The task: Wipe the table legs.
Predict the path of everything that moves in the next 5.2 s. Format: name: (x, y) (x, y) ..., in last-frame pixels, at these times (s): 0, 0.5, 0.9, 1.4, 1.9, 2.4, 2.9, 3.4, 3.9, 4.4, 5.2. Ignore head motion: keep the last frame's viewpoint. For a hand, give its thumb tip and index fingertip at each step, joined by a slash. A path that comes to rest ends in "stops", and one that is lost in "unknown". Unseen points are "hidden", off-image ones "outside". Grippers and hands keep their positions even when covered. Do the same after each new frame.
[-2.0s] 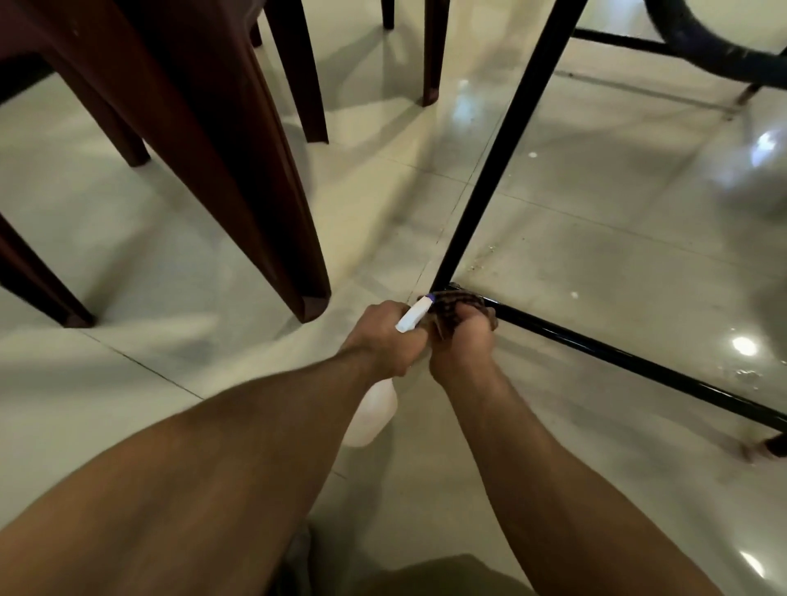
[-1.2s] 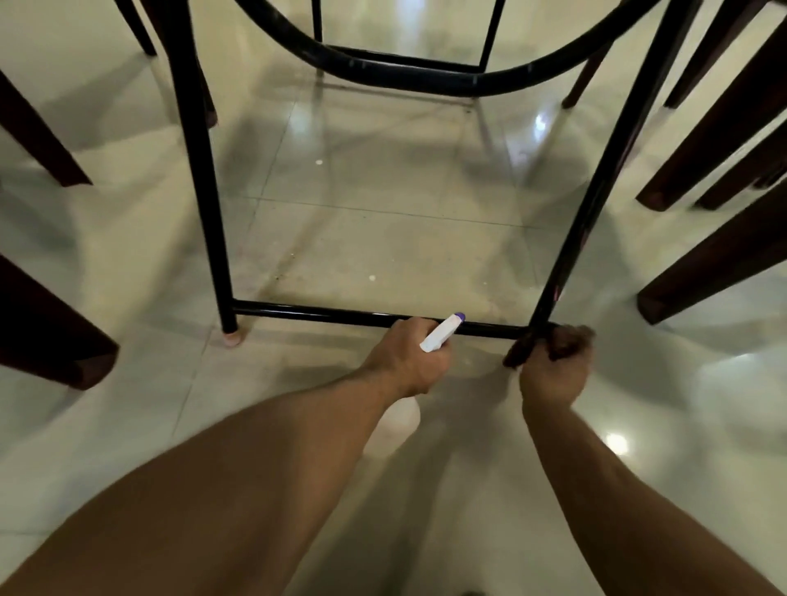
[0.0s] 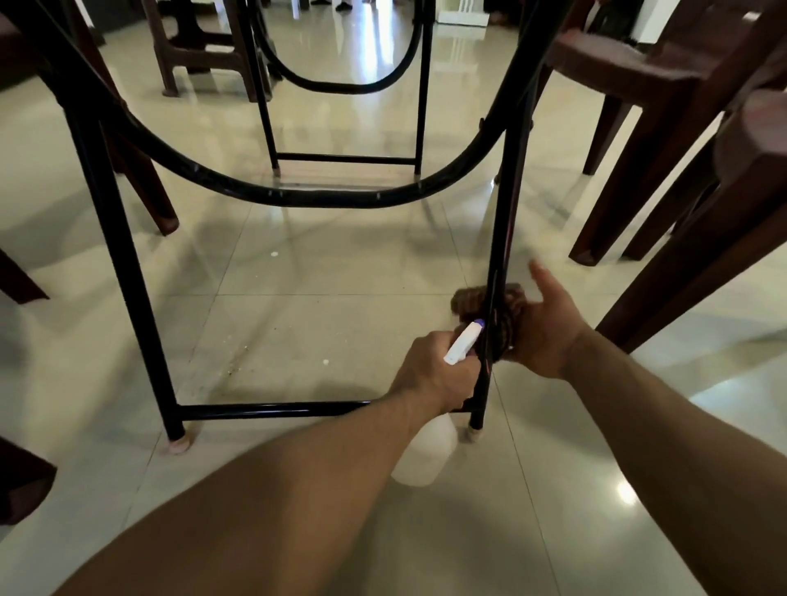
white spray bottle with purple nozzle: (462, 344) (476, 291) (472, 233) (464, 172) (446, 197) (438, 203) (428, 209) (429, 232) (429, 274) (440, 280) (436, 322)
brown checked cloth: (494, 316) (511, 282) (525, 167) (581, 61) (603, 4) outside (498, 72) (507, 185) (477, 272) (507, 247) (467, 324)
left hand: (468, 354)/(467, 366) (482, 310)/(479, 321) (479, 242)/(481, 258) (475, 175)/(499, 148) (460, 200)/(468, 228) (451, 206)/(461, 226) (439, 215)/(451, 232) (437, 246)/(444, 263) (440, 286)/(445, 301) (445, 295)/(449, 311) (441, 333)/(447, 341)
right hand: (525, 267)/(473, 291) (515, 248)/(486, 269) (545, 135)/(499, 157) (578, 49)/(595, 58) (556, 8)/outside outside (506, 100)/(521, 60) (513, 181)/(532, 144) (467, 287)/(468, 256) (523, 228)/(513, 215) (465, 351)/(457, 314)

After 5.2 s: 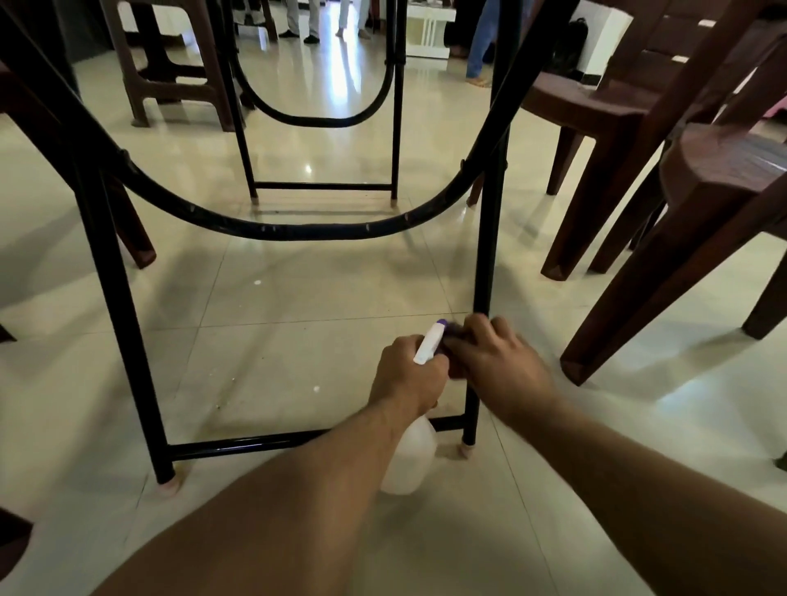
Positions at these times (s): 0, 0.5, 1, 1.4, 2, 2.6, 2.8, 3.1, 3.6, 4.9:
white spray bottle with purple nozzle: (429, 344) (417, 348) (406, 351) (407, 349) (395, 349) (410, 381) (425, 387) (418, 390) (399, 408) (449, 342)
brown checked cloth: (457, 344) (473, 300) (495, 330) (486, 370) (458, 385) (464, 420) (456, 449) (459, 450) (472, 419) (489, 346)
left hand: (435, 354)/(441, 362) (421, 358)/(427, 372) (408, 365)/(410, 376) (411, 367)/(411, 377) (396, 366)/(397, 377) (410, 397)/(409, 409) (423, 403)/(426, 415) (418, 408)/(415, 417) (399, 421)/(399, 431) (457, 364)/(459, 371)
right hand: (458, 370)/(448, 334) (486, 337)/(467, 294) (502, 344)/(507, 333) (492, 370)/(482, 366) (474, 419)/(447, 390) (471, 442)/(479, 432) (454, 455)/(469, 445) (456, 452)/(471, 451) (475, 435)/(486, 423) (493, 354)/(510, 326)

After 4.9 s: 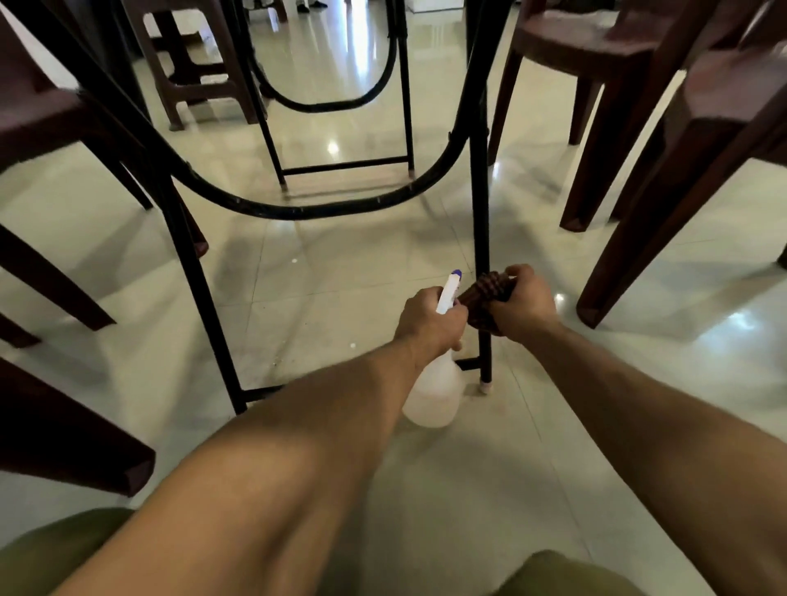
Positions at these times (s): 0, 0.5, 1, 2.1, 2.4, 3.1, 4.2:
white spray bottle with purple nozzle: (448, 294) (482, 232) outside hidden outside outside outside
brown checked cloth: (486, 296) (524, 218) outside outside outside outside outside
left hand: (455, 311)/(457, 316) (511, 233)/(494, 235) unknown
right hand: (488, 302)/(503, 278) (506, 234)/(519, 212) unknown

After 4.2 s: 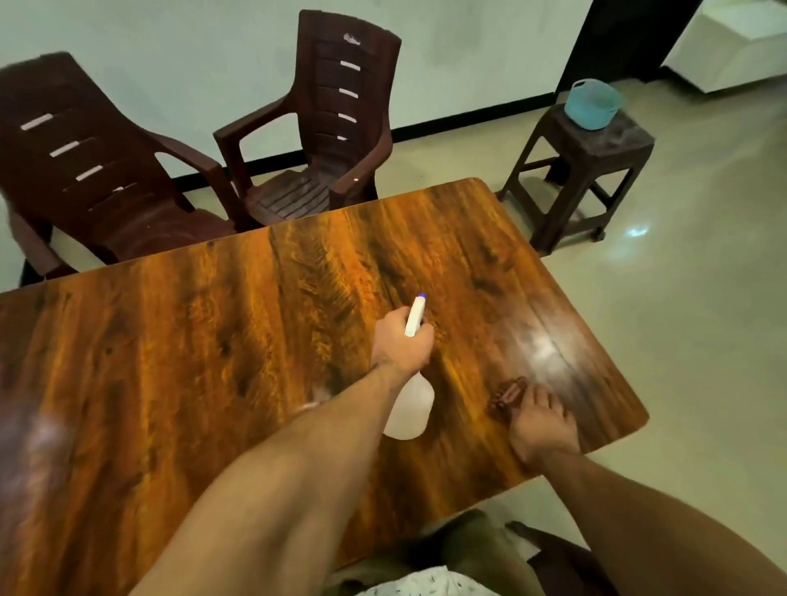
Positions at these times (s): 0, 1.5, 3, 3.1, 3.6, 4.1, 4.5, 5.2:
white spray bottle with purple nozzle: (414, 317) (589, 416) (502, 437) (494, 442) (479, 431) stops
brown checked cloth: (509, 399) (606, 376) (488, 411) (480, 412) (438, 427) (444, 414) (446, 413) (450, 415)
left hand: (427, 318)/(423, 317) (597, 404)/(591, 407) (508, 432)/(502, 435) (497, 434)/(492, 436) (476, 426)/(483, 421) stops
right hand: (516, 403)/(534, 381) (625, 376)/(586, 364) (488, 408)/(480, 403) (481, 410)/(475, 404) (445, 420)/(437, 428) (456, 411)/(443, 426) (455, 410)/(447, 422) (457, 409)/(448, 421)

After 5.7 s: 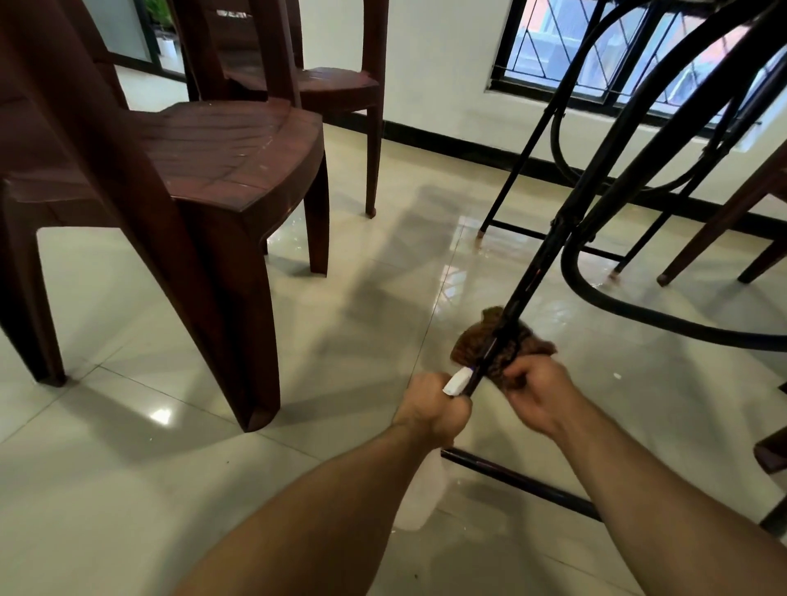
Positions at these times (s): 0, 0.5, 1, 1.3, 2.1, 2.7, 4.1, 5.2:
white spray bottle with purple nozzle: (457, 382) (431, 432) (398, 438) (369, 430) (388, 436) (422, 381) (466, 297) (443, 308)
brown checked cloth: (498, 347) (465, 392) (490, 399) (409, 441) (441, 416) (475, 370) (541, 220) (551, 254)
left hand: (456, 402)/(458, 409) (430, 446)/(425, 454) (387, 451)/(387, 455) (367, 445)/(365, 455) (385, 451)/(385, 461) (421, 399)/(427, 405) (473, 317)/(477, 320) (452, 329)/(453, 329)
right hand: (502, 397)/(481, 357) (483, 424)/(460, 396) (476, 414)/(479, 394) (406, 476)/(412, 435) (451, 446)/(429, 410) (502, 415)/(474, 362) (559, 241)/(584, 181) (543, 269)/(555, 268)

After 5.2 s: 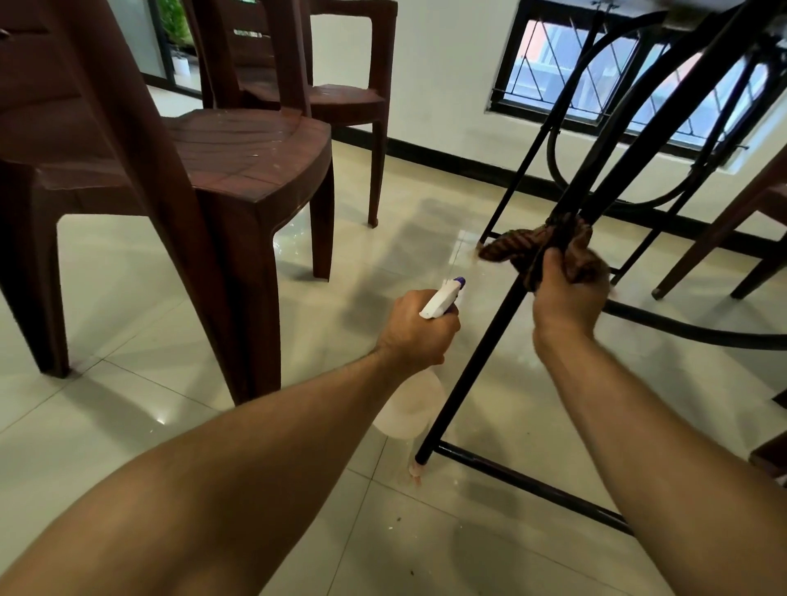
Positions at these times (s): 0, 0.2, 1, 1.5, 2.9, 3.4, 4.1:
white spray bottle with purple nozzle: (441, 300) (445, 297) (439, 329) (435, 336) (427, 420) (440, 477) (560, 518)
brown checked cloth: (545, 249) (500, 297) (500, 347) (531, 295) (408, 535) (474, 471) (598, 529)
left hand: (451, 320)/(451, 320) (453, 319)/(455, 323) (443, 345)/(443, 353) (438, 355)/(437, 362) (424, 436)/(426, 441) (444, 493)/(441, 501) (565, 537)/(562, 551)
right hand: (537, 263)/(548, 263) (508, 286)/(504, 284) (500, 333)/(497, 331) (501, 314)/(510, 296) (423, 526)/(408, 488) (468, 482)/(471, 472) (572, 524)/(569, 511)

